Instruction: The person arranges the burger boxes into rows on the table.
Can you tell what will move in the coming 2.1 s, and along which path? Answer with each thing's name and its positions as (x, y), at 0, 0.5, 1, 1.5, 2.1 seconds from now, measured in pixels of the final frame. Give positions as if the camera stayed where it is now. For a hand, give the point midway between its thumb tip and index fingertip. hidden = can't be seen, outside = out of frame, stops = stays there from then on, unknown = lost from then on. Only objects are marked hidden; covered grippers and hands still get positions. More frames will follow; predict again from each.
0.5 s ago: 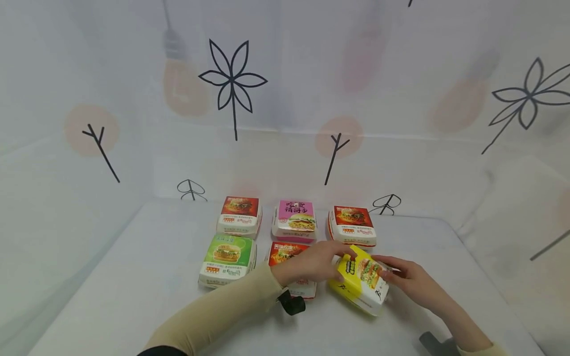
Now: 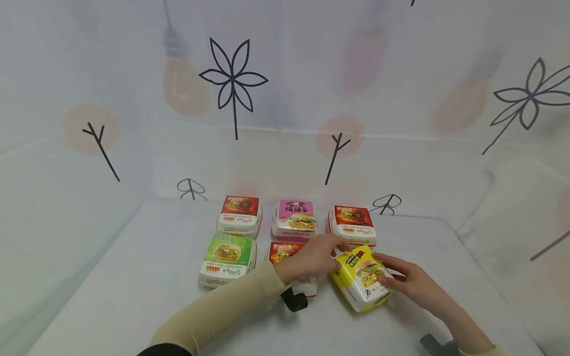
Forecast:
right hand: (383, 269) (385, 268) (383, 269) (383, 268) (391, 259)

